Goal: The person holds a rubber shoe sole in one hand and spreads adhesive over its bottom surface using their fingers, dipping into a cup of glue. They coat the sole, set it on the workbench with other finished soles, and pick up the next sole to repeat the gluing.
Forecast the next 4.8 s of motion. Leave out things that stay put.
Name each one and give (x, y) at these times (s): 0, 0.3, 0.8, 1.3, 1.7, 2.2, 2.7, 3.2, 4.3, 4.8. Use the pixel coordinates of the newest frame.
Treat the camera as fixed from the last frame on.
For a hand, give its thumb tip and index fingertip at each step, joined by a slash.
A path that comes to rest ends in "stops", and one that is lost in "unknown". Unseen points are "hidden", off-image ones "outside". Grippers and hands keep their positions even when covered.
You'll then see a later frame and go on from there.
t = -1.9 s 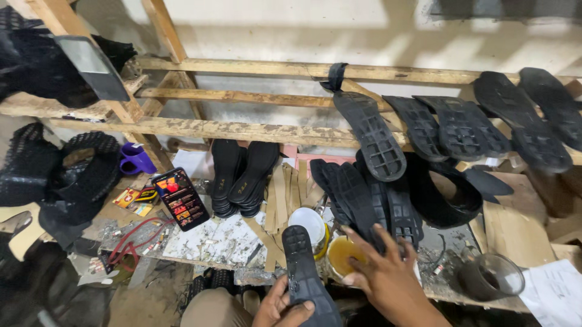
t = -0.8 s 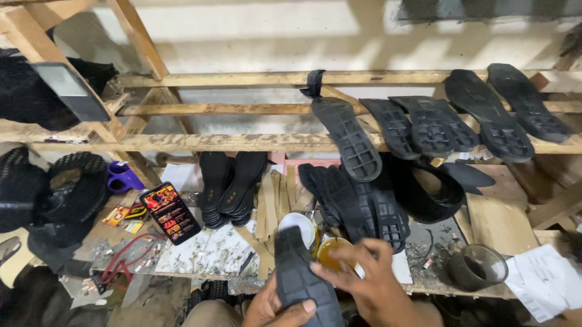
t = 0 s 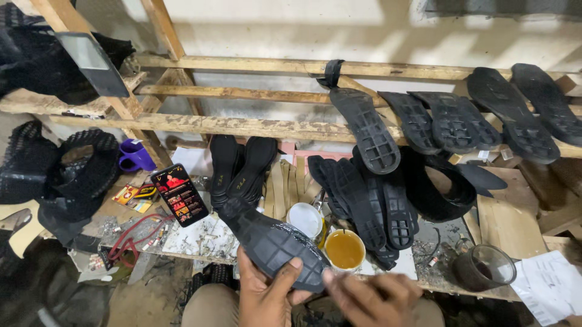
black rubber shoe sole: (271, 243) (268, 247) (267, 249) (285, 267) (325, 294) (301, 287) (303, 272) (303, 287) (309, 272) (296, 273)
left hand: (295, 259)/(261, 225) (292, 262)/(256, 232) (296, 266)/(254, 239) (284, 260)/(262, 232) (321, 284)/(320, 258) (296, 269)/(292, 244) (304, 285)/(298, 250) (306, 300)/(296, 264) (261, 268)/(305, 256) (248, 258)/(297, 240)
right hand: (339, 292)/(332, 280) (340, 289)/(322, 278) (366, 279)/(340, 255) (355, 275)/(359, 269) (370, 279)/(342, 273) (343, 304)/(333, 282) (359, 292)/(325, 288) (346, 279)/(347, 255) (355, 290)/(312, 261) (330, 308)/(290, 312)

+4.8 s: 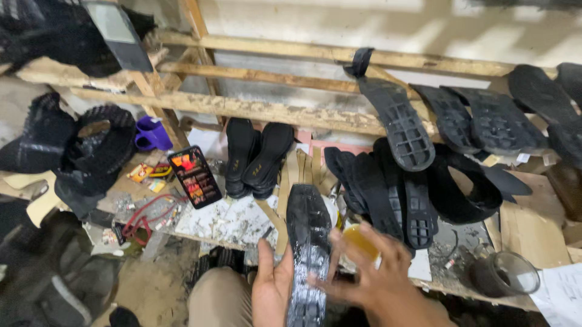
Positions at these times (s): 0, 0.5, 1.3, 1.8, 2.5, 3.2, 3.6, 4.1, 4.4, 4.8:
black rubber shoe sole: (309, 257) (226, 252) outside hidden hidden hidden hidden hidden hidden hidden
black rubber shoe sole: (416, 202) (416, 202) (416, 202) (416, 202) (416, 202) (296, 260) (324, 257) (332, 253) (324, 252) (330, 254)
left hand: (262, 239)/(312, 224) (175, 247)/(217, 219) outside unknown
right hand: (341, 294)/(302, 293) (296, 286)/(289, 288) (357, 282)/(346, 262) (388, 265)/(394, 227) (429, 213)/(468, 179) (361, 260)/(362, 236) (386, 272)/(369, 263) (369, 264)/(353, 245) (360, 285)/(354, 286) (372, 262)/(350, 253)

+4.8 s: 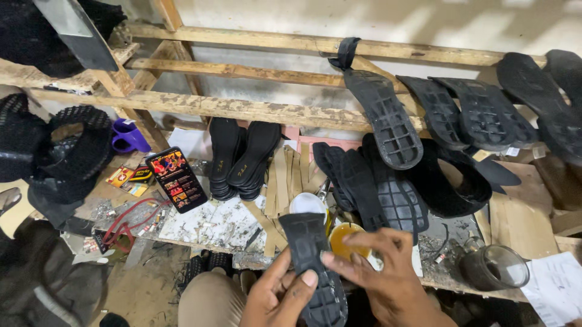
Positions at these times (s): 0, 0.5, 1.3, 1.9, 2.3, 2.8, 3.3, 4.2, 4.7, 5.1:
black rubber shoe sole: (314, 268) (275, 243) (302, 286) (303, 271) (302, 270) (316, 285) (313, 279) (315, 270) (304, 261) (298, 266)
left hand: (310, 274)/(310, 238) (305, 261)/(256, 228) (302, 283)/(289, 246) (295, 250)/(289, 229) (301, 288)/(291, 252) (297, 309)/(305, 275) (303, 313)/(306, 273) (316, 313)/(314, 263) (312, 303)/(310, 256) (309, 296)/(300, 244)
right hand: (358, 274)/(334, 267) (359, 301)/(336, 288) (352, 268)/(323, 255) (330, 309)/(334, 258) (349, 271)/(351, 236) (356, 285)/(334, 264) (361, 290)/(325, 286) (354, 285)/(333, 264) (353, 286)/(331, 287) (358, 284)/(335, 283)

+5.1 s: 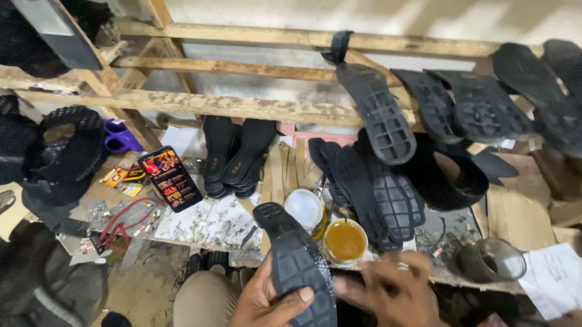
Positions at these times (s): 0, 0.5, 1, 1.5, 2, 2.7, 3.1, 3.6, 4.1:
black rubber shoe sole: (296, 263) (284, 254) (267, 239) (295, 279) (315, 287) (290, 267) (303, 268) (312, 274) (295, 265)
left hand: (308, 293)/(299, 241) (303, 277)/(283, 225) (282, 270)/(260, 228) (298, 267)/(295, 239) (314, 282)/(318, 251) (295, 279)/(290, 246) (303, 284)/(299, 247) (308, 299)/(307, 245) (284, 264)/(288, 238)
right hand: (356, 280)/(334, 281) (356, 294)/(335, 293) (338, 271)/(331, 249) (354, 267)/(344, 263) (360, 275)/(329, 269) (343, 264)/(343, 234) (349, 285)/(331, 259) (362, 268)/(317, 257) (339, 285)/(337, 243)

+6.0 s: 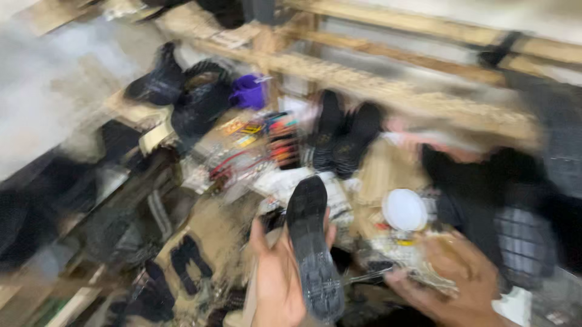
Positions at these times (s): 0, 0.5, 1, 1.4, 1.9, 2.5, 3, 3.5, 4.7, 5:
black rubber shoe sole: (314, 247) outside hidden hidden hidden hidden hidden hidden hidden hidden
black rubber shoe sole: (471, 210) (471, 210) (471, 210) (471, 210) (471, 210) (430, 226) (395, 250) (403, 256) (384, 237) (367, 224)
left hand: (254, 224)/(309, 209) outside (128, 317)/(128, 316) (278, 228)/(278, 216) (474, 283)/(474, 264) (443, 242)/(428, 220) (391, 263)/(388, 241) (398, 269)/(400, 244) (401, 255)/(359, 216) (401, 251)/(351, 209)

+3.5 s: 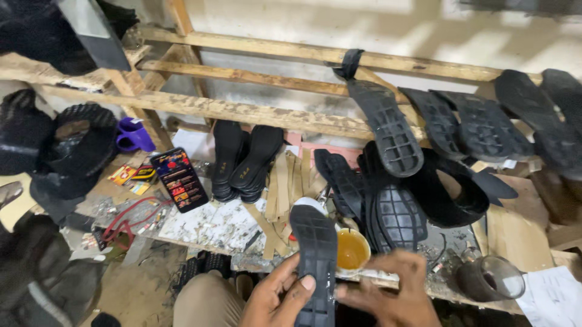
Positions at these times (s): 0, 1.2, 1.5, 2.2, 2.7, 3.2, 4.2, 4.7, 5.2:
black rubber shoe sole: (316, 266) (294, 254) (272, 247) (300, 289) (288, 285) (294, 280) (311, 286) (293, 279) (315, 275)
left hand: (310, 282)/(311, 255) (307, 269)/(268, 240) (304, 266)/(254, 237) (298, 284)/(290, 248) (281, 267)/(276, 239) (293, 301)/(282, 271) (303, 315)/(300, 269) (298, 309)/(288, 270) (316, 315)/(314, 269)
right hand: (356, 287)/(338, 283) (355, 305)/(342, 303) (354, 301)/(336, 291) (348, 277)/(324, 267) (336, 306)/(320, 294) (345, 281)/(351, 251) (352, 297)/(324, 288) (358, 273)/(357, 260) (358, 282)/(336, 276)

